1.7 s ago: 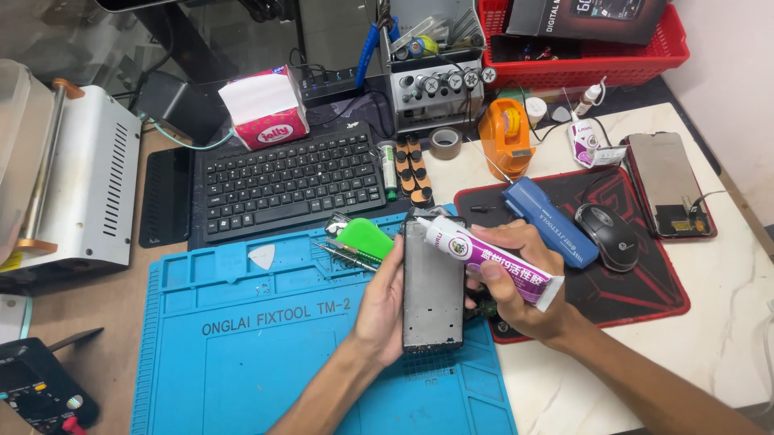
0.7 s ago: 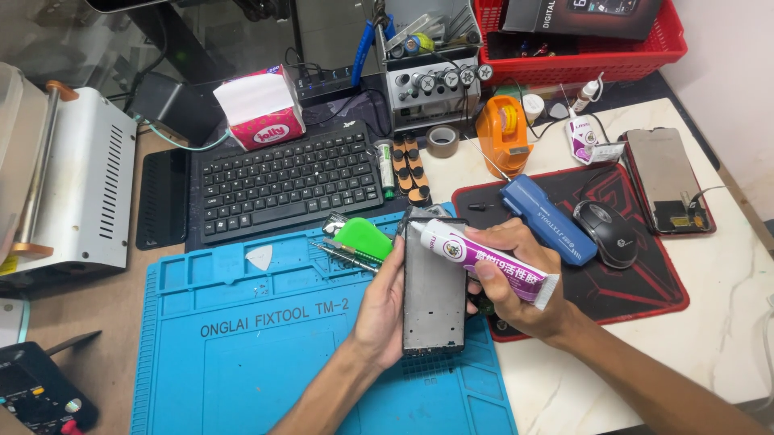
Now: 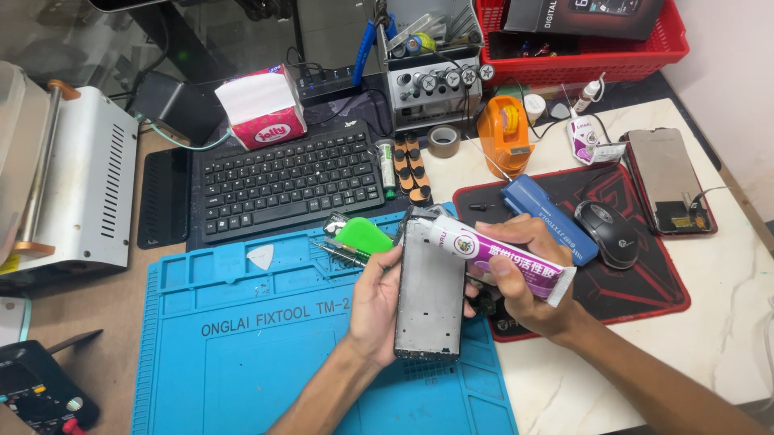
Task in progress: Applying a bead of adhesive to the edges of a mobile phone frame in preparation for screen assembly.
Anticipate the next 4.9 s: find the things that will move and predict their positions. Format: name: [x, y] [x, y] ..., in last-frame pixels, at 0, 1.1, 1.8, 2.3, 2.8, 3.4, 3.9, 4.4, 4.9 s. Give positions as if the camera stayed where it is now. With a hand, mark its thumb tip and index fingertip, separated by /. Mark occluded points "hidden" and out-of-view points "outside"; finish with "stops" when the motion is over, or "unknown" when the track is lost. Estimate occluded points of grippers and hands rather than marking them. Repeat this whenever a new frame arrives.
phone frame with silver plate: [431, 285] [422, 280] [428, 290] [439, 295] [419, 279] [413, 278] [378, 246] [404, 272] [411, 280]
purple and white glue tube: [499, 257] [510, 247] [481, 258] [474, 264] [508, 211] [467, 235] [535, 176] [499, 225] [506, 239]
left hand: [403, 243]/[465, 256] [399, 241]/[457, 246] [412, 245]/[471, 278] [427, 252]/[467, 281] [401, 235]/[461, 246] [396, 236]/[450, 257] [354, 212]/[407, 207] [380, 230]/[441, 236] [389, 237]/[455, 246]
right hand: [497, 259]/[490, 232] [513, 266]/[506, 219] [477, 289]/[472, 263] [476, 295]/[468, 273] [464, 253]/[503, 206] [443, 271]/[460, 233] [491, 209]/[542, 152] [498, 236]/[485, 185] [514, 236]/[496, 211]

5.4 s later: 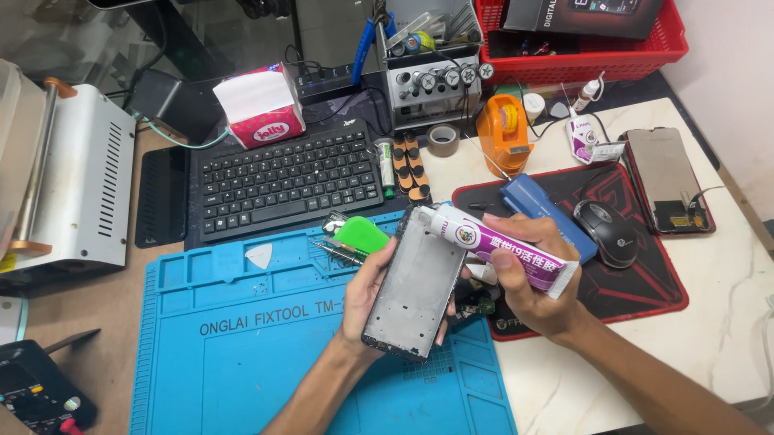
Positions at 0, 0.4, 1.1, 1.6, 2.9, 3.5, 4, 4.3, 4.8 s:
right hand: [504, 247]/[498, 225] [499, 247]/[495, 229] [498, 248]/[494, 231] [496, 247]/[492, 232] [494, 250]/[489, 233] [491, 252]/[484, 235] [491, 252]/[481, 236] [491, 252]/[482, 235] [491, 261]/[487, 237]

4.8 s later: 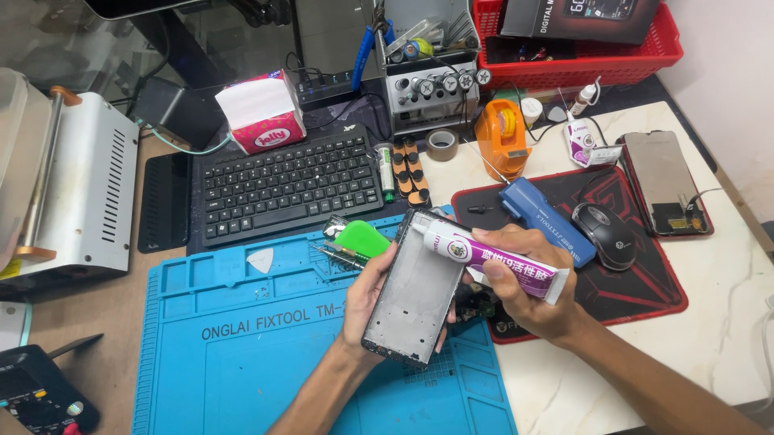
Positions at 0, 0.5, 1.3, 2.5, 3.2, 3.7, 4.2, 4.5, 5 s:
purple and white glue tube: [493, 260] [492, 261] [494, 260] [480, 278] stops
right hand: [490, 263]/[486, 240] [488, 269]/[485, 241] [487, 269]/[486, 242] [476, 277]/[467, 255] [476, 272]/[467, 254] [477, 277]/[471, 252] stops

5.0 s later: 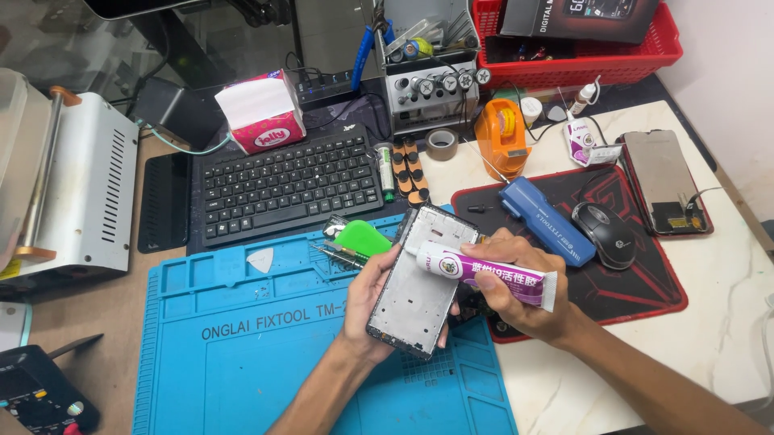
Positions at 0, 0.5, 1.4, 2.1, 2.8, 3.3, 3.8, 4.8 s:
purple and white glue tube: [485, 273] [487, 269] [488, 267] [498, 255] [497, 258] [497, 257] [497, 258] [495, 263]
right hand: [479, 277]/[474, 250] [482, 274]/[477, 248] [486, 271]/[481, 246] [494, 254]/[490, 235] [494, 257]/[488, 236] [493, 257]/[489, 235] [494, 259]/[489, 236] [492, 265]/[486, 241]

